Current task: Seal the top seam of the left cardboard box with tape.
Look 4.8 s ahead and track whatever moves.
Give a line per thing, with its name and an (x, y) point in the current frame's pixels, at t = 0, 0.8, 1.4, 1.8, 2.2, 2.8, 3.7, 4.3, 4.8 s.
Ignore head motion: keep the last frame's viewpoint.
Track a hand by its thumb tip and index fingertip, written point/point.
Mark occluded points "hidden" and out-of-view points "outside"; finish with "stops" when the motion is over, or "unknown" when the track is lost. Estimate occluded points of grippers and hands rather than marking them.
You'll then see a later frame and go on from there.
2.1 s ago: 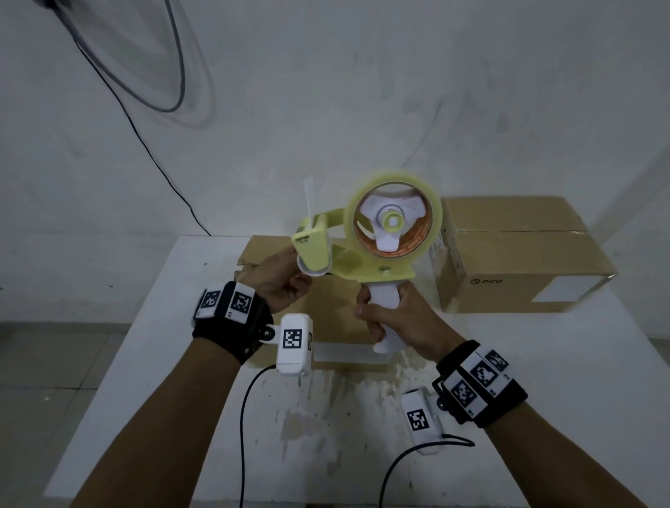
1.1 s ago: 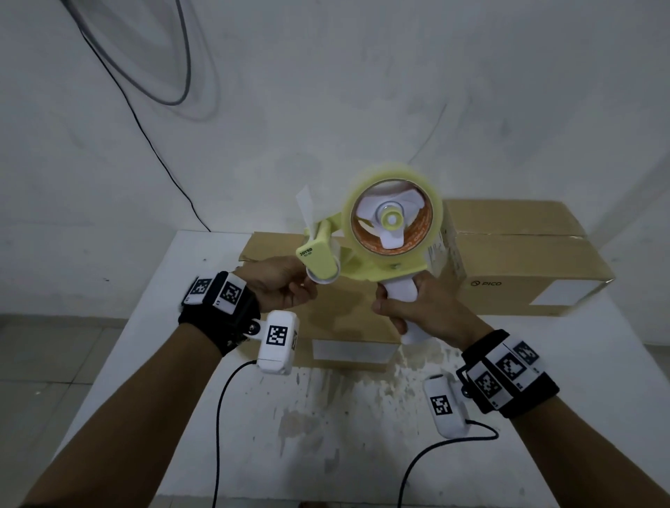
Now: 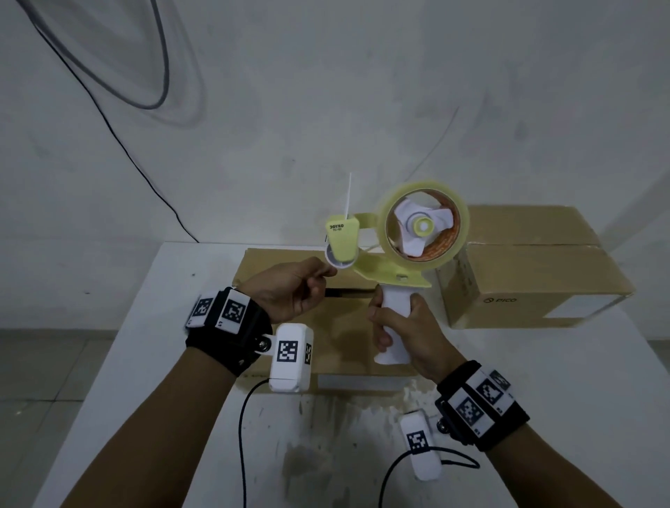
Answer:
yellow tape dispenser with white handle: (401, 259) (394, 273) (373, 244) (333, 244) (294, 256) (261, 252) stops
left hand: (327, 262)/(330, 272) (322, 275)/(325, 275) (308, 256)/(323, 281) (280, 266)/(278, 278) (255, 286)/(256, 293) (228, 285)/(232, 290) (231, 297)/(231, 304) (231, 306)/(233, 305) (211, 289)/(223, 280)
right hand: (367, 309)/(375, 310) (386, 322)/(394, 335) (363, 295)/(376, 304) (335, 290)/(349, 298) (303, 295)/(307, 280) (280, 286)/(286, 281) (282, 297)/(284, 283) (282, 295)/(293, 291) (282, 295)/(295, 292)

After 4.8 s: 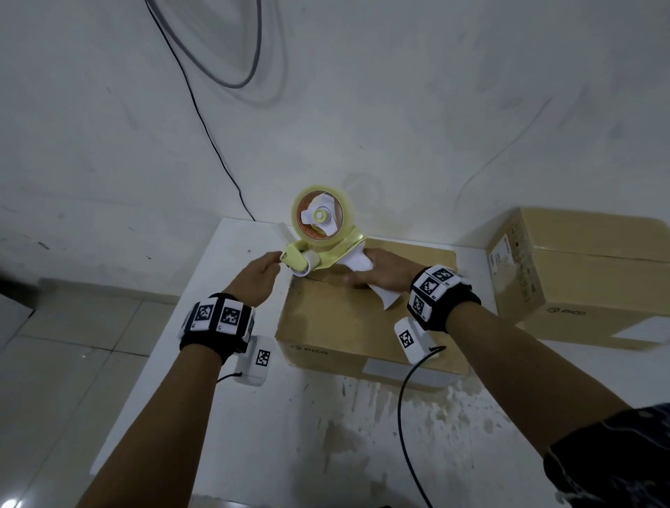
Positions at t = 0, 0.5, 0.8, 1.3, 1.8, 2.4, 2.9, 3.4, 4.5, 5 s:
yellow tape dispenser with white handle: (326, 237) (326, 237) (328, 237) (323, 242) (319, 251) (366, 258) (362, 261) (398, 258) (474, 271) (491, 277)
left hand: (275, 265)/(284, 258) (296, 279)/(301, 260) (294, 288)/(293, 267) (301, 305)/(291, 275) (303, 300)/(294, 274) (305, 301)/(291, 273) (327, 315)/(309, 271) (324, 316)/(307, 274) (322, 314)/(305, 272) (321, 312)/(307, 273)
right hand: (342, 279)/(352, 277) (342, 280)/(352, 279) (341, 281)/(350, 273) (345, 286)/(348, 269) (355, 284)/(357, 269) (403, 289)/(406, 273) (406, 281)/(406, 268) (445, 280)/(443, 268) (511, 302)/(508, 289) (527, 312)/(525, 292)

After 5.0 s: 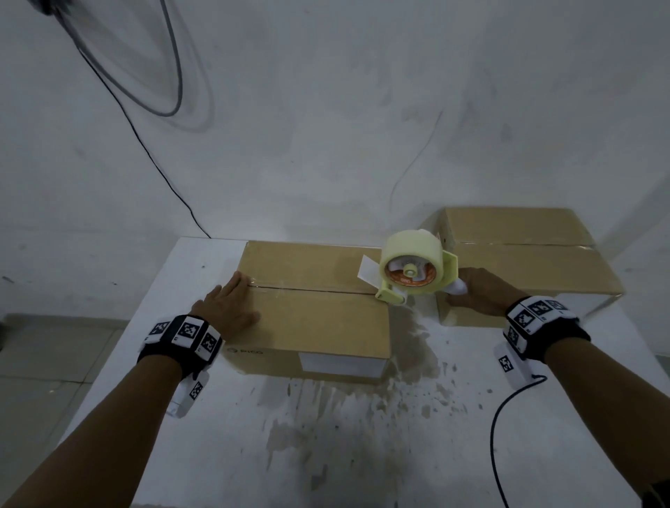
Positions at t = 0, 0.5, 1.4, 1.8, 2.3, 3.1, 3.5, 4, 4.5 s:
yellow tape dispenser with white handle: (416, 269) (419, 272) (432, 274) (444, 274) (455, 279) (424, 282) (434, 285) (416, 280) (462, 355)
left hand: (258, 314)/(246, 279) (391, 350)/(368, 291) (399, 348)/(369, 289) (398, 348)/(370, 289) (399, 350)/(380, 289) (406, 349)/(389, 291) (407, 352)/(393, 292) (406, 353)/(391, 295) (406, 351)/(385, 289)
right hand: (446, 299)/(447, 281) (443, 306)/(444, 294) (444, 315)/(455, 320) (462, 314)/(467, 307) (479, 307)/(483, 295) (462, 295)/(471, 285) (474, 297)/(486, 291) (462, 291)/(472, 274) (511, 376)/(519, 370)

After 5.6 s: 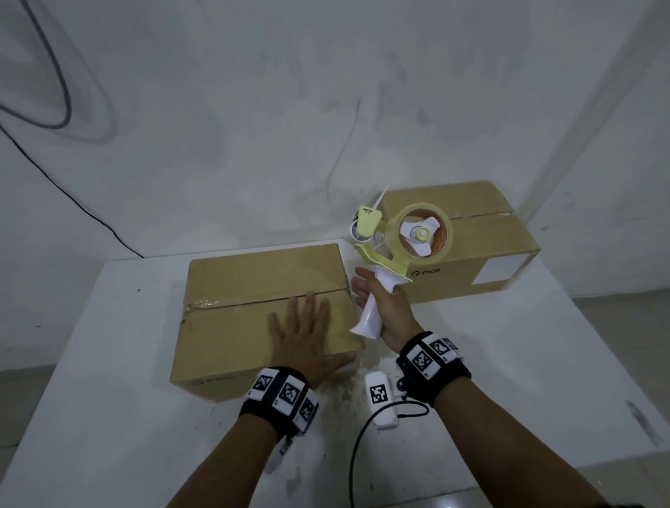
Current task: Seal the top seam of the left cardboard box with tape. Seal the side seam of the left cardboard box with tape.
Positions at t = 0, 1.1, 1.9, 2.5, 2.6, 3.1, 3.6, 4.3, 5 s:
yellow tape dispenser with white handle: (400, 251) (396, 248) (381, 225) (381, 228) (378, 231) (374, 239) (375, 238) (377, 242) (380, 256)
left hand: (356, 353)/(324, 300) (328, 287)/(313, 283) (338, 230)/(343, 235) (330, 234)/(331, 229) (329, 236)/(331, 231) (327, 243)/(328, 244) (319, 245)/(325, 247) (324, 242)/(324, 240) (336, 314)/(328, 253)
right hand: (362, 279)/(355, 274) (364, 281)/(362, 276) (362, 261)/(364, 265) (363, 261)/(366, 265) (360, 260)/(364, 266) (359, 266)/(357, 264) (362, 263)/(360, 260) (361, 271)/(360, 266) (358, 288)/(364, 303)

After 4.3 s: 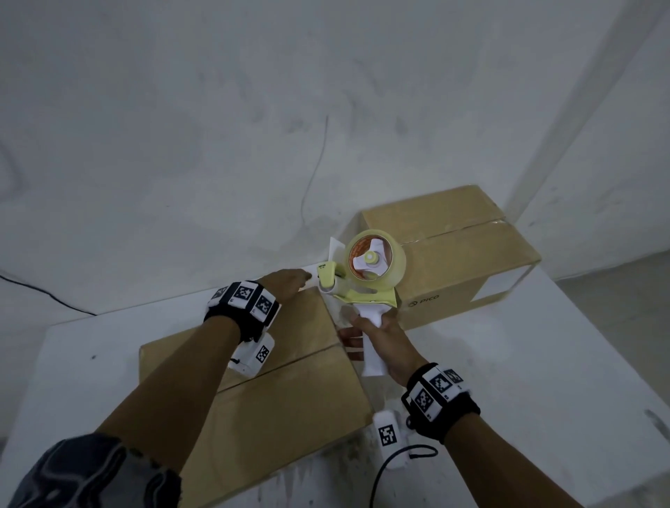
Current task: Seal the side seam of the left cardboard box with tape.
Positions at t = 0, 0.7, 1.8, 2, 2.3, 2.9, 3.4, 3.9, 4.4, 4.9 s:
yellow tape dispenser with white handle: (367, 280) (374, 300) (413, 382) (415, 384) (415, 388) (451, 460) (439, 469) (454, 485) (429, 463) outside
left hand: (306, 282)/(306, 276) (330, 371)/(312, 294) (343, 414)/(322, 331) (354, 441)/(320, 358) (352, 434)/(320, 357) (352, 433)/(320, 356) (354, 435)/(327, 359) (354, 434)/(359, 384) (357, 437)/(359, 387) (355, 427)/(361, 377)
right hand: (353, 315)/(351, 311) (353, 341)/(362, 356) (388, 427)/(390, 441) (386, 430)/(391, 444) (388, 436)/(390, 448) outside outside outside outside outside

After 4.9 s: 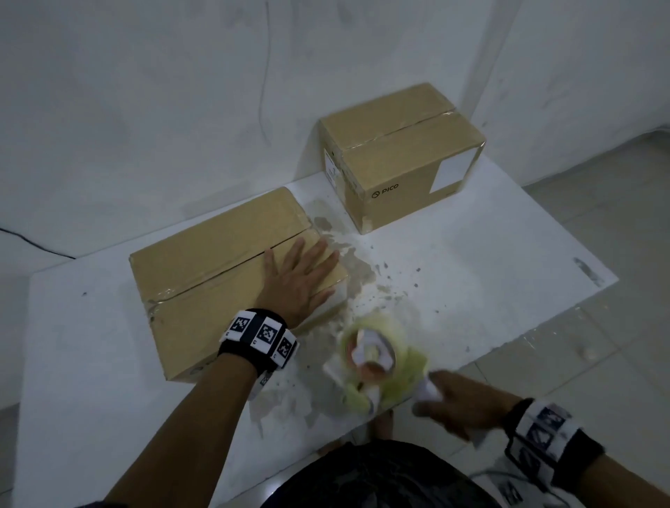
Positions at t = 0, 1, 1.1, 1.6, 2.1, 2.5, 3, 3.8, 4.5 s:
yellow tape dispenser with white handle: (381, 369) (393, 227) (394, 235) (412, 238) (421, 231) (402, 210) (371, 210) (370, 211) (382, 214)
brown cardboard box with white label: (236, 285) (236, 285) (236, 285) (236, 285) (236, 285) (238, 276) (239, 273) (239, 301) (260, 275)
left hand: (333, 289)/(335, 254) (347, 280)/(335, 248) (347, 280)/(335, 247) (345, 288)/(342, 279) (352, 269)/(338, 239) (320, 241)/(319, 222) (297, 208)/(299, 209) (217, 230)/(199, 229) (193, 291)/(165, 293)
right hand: (411, 401)/(424, 412) (357, 269)/(352, 263) (356, 275)/(352, 269) (382, 278)/(380, 275) (391, 273)/(390, 271) (363, 249)/(365, 246) (330, 250)/(332, 249) (330, 248)/(345, 244) (352, 265)/(363, 253)

